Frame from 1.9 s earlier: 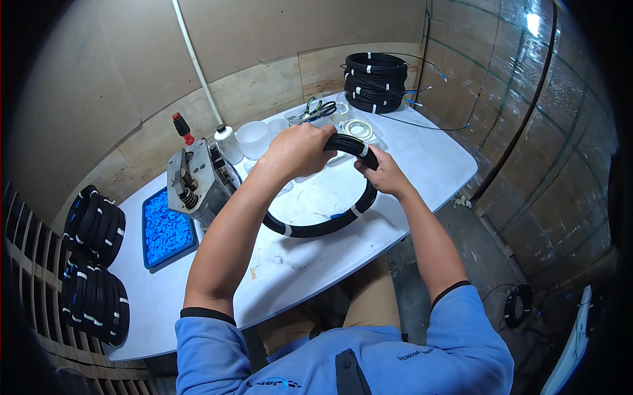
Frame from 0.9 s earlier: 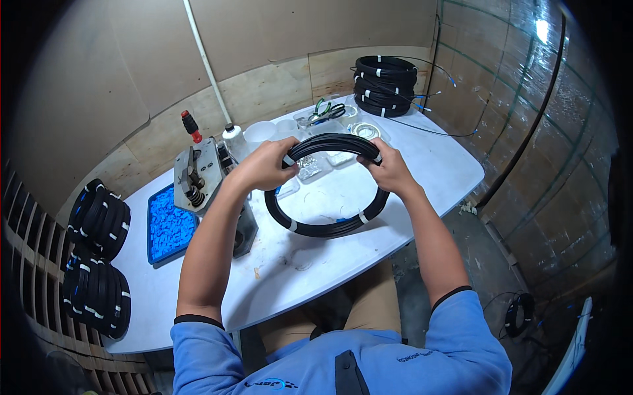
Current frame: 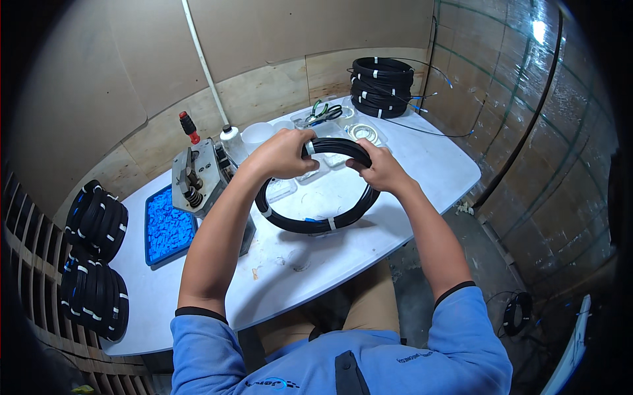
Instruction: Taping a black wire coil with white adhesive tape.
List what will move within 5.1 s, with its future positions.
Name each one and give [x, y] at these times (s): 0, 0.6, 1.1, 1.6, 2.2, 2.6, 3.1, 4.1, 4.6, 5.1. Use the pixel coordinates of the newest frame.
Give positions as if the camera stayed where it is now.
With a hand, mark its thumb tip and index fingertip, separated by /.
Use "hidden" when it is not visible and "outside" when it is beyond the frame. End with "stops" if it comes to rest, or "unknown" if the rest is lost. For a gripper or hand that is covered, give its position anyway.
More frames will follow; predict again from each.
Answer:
left hand: [314, 162]/[309, 150] [301, 166]/[298, 149] [293, 183]/[288, 162] [323, 166]/[314, 152] [318, 159]/[311, 147] [282, 180]/[289, 156] [282, 181]/[285, 160] [309, 160]/[303, 149] [312, 156]/[308, 148] [310, 161]/[303, 153]
right hand: [350, 165]/[352, 153] [349, 166]/[352, 155] [348, 162]/[349, 150] [341, 165]/[338, 143] [337, 160]/[332, 139] [340, 160]/[336, 140] [336, 164]/[332, 144] [331, 165]/[336, 154] [341, 167]/[340, 154] [345, 146]/[341, 134]

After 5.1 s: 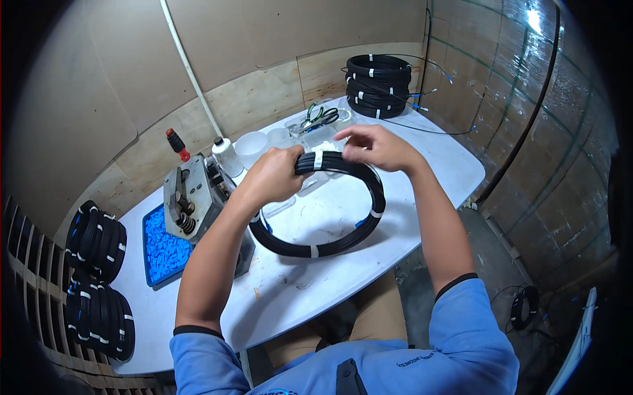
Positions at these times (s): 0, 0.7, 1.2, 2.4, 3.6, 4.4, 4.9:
roll of white adhesive tape: [360, 137] [358, 134] [367, 116] [362, 179] [351, 206] stops
left hand: [307, 176]/[299, 168] [305, 188]/[300, 177] [309, 184]/[312, 160] [308, 175]/[319, 142] [317, 180]/[321, 151] [315, 178]/[311, 156] [320, 178]/[317, 156]
right hand: [345, 158]/[340, 144] [362, 144]/[364, 141] [373, 121]/[371, 122] [337, 141]/[360, 145] [345, 167]/[342, 167] [346, 175]/[348, 170] [342, 187]/[340, 173]

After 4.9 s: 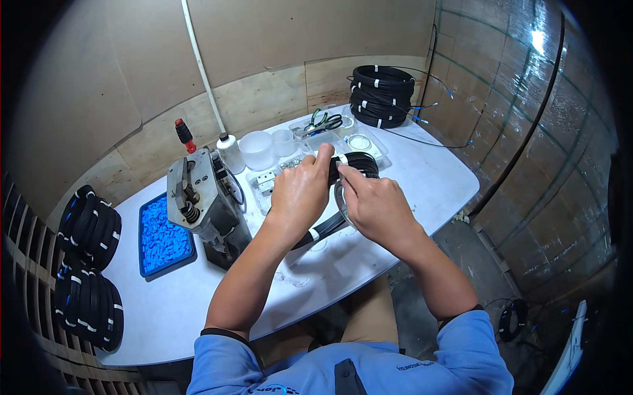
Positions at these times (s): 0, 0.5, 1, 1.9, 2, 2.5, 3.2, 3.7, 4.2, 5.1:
roll of white adhesive tape: [353, 202] [353, 200] [359, 200] [342, 203] [334, 204] [329, 196] [321, 201] [317, 196] [332, 208] [327, 135]
left hand: [325, 178]/[323, 156] [319, 178]/[315, 157] [322, 180]/[335, 148] [323, 181]/[332, 159] [321, 181]/[331, 158] [326, 185]/[327, 163] [330, 183]/[319, 163] [318, 184]/[312, 166] [327, 196]/[317, 180] [332, 194]/[312, 173]
right hand: [347, 187]/[344, 173] [357, 180]/[352, 170] [359, 167]/[354, 170] [347, 196]/[349, 191] [342, 196]/[343, 193] [325, 181]/[325, 181] [318, 186]/[318, 188] [334, 211]/[342, 200] [321, 178]/[316, 188] [329, 137]/[324, 129]

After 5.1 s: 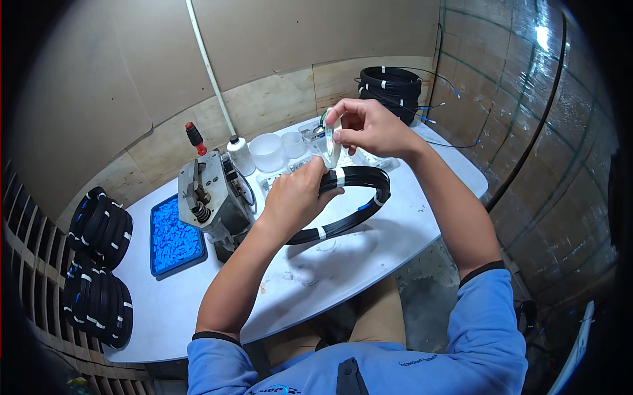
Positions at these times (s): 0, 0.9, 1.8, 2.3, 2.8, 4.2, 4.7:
black wire coil with white tape bands: [328, 205] [325, 203] [327, 203] [327, 204] [322, 201] [324, 194] [333, 186]
roll of white adhesive tape: [332, 136] [347, 205] [344, 228] [349, 225] [339, 214] [367, 143] [367, 143]
left hand: [339, 194]/[319, 174] [327, 185]/[315, 166] [331, 184]/[320, 165] [331, 187]/[324, 164] [329, 178]/[322, 159] [316, 171]/[315, 161] [299, 193]/[289, 175]
right hand: [334, 138]/[330, 130] [360, 190]/[364, 193] [344, 187]/[337, 197] [339, 192]/[337, 202] [331, 179]/[332, 192] [367, 141]/[365, 130] [359, 164]/[364, 157]

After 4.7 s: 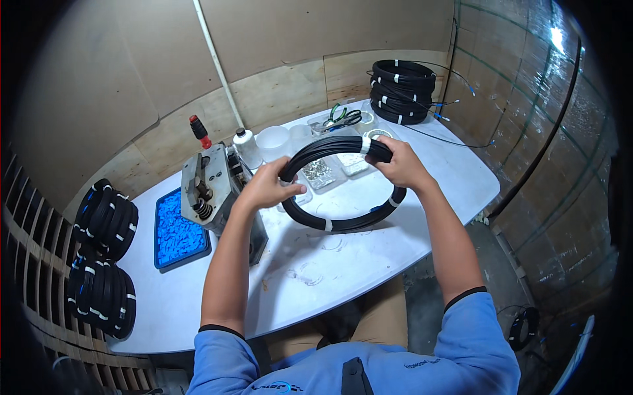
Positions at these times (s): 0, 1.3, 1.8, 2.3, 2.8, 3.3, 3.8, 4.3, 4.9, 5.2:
black wire coil with white tape bands: [342, 184] [335, 195] [340, 194] [343, 189] [332, 177] [337, 193] [338, 188] [332, 198] [337, 226] [338, 227]
left hand: [306, 190]/[297, 171] [323, 171]/[318, 155] [311, 180]/[300, 171] [307, 188]/[284, 159] [288, 188]/[287, 196] [286, 194]/[281, 208] [282, 203]/[283, 200] [277, 210]/[274, 229] [283, 220]/[277, 229] [279, 222]/[271, 204]
right hand: [369, 162]/[375, 155] [353, 175]/[361, 167] [366, 172]/[375, 166] [381, 172]/[386, 169] [377, 184]/[384, 188] [388, 194]/[387, 197] [392, 198]/[393, 201] [402, 217]/[396, 203] [394, 219]/[402, 207] [400, 216]/[412, 199]

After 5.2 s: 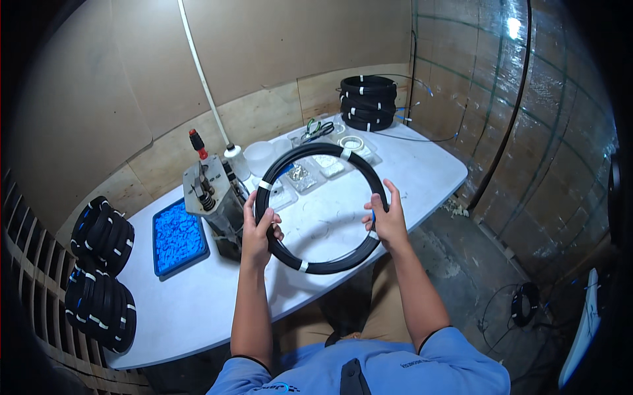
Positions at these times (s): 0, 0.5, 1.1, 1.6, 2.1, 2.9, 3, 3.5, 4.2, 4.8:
black wire coil with white tape bands: [321, 208] [327, 212] [325, 195] [332, 198] [331, 201] [335, 215] [331, 212] [325, 202] [326, 215] [329, 210]
left hand: [271, 208]/[262, 196] [242, 195]/[270, 191] [275, 199]/[276, 206] [294, 202]/[287, 208] [287, 211]/[277, 192] [297, 205]/[290, 202] [291, 204]/[284, 203] [278, 199]/[276, 208] [285, 195]/[284, 187] [289, 206]/[287, 205]
right hand: [373, 193]/[383, 181] [382, 205]/[384, 172] [381, 177]/[377, 187] [382, 181]/[380, 187] [374, 184]/[376, 183] [354, 176]/[346, 162] [364, 165]/[353, 155] [383, 186]/[375, 187] [382, 189]/[371, 188] [390, 187]/[379, 190]

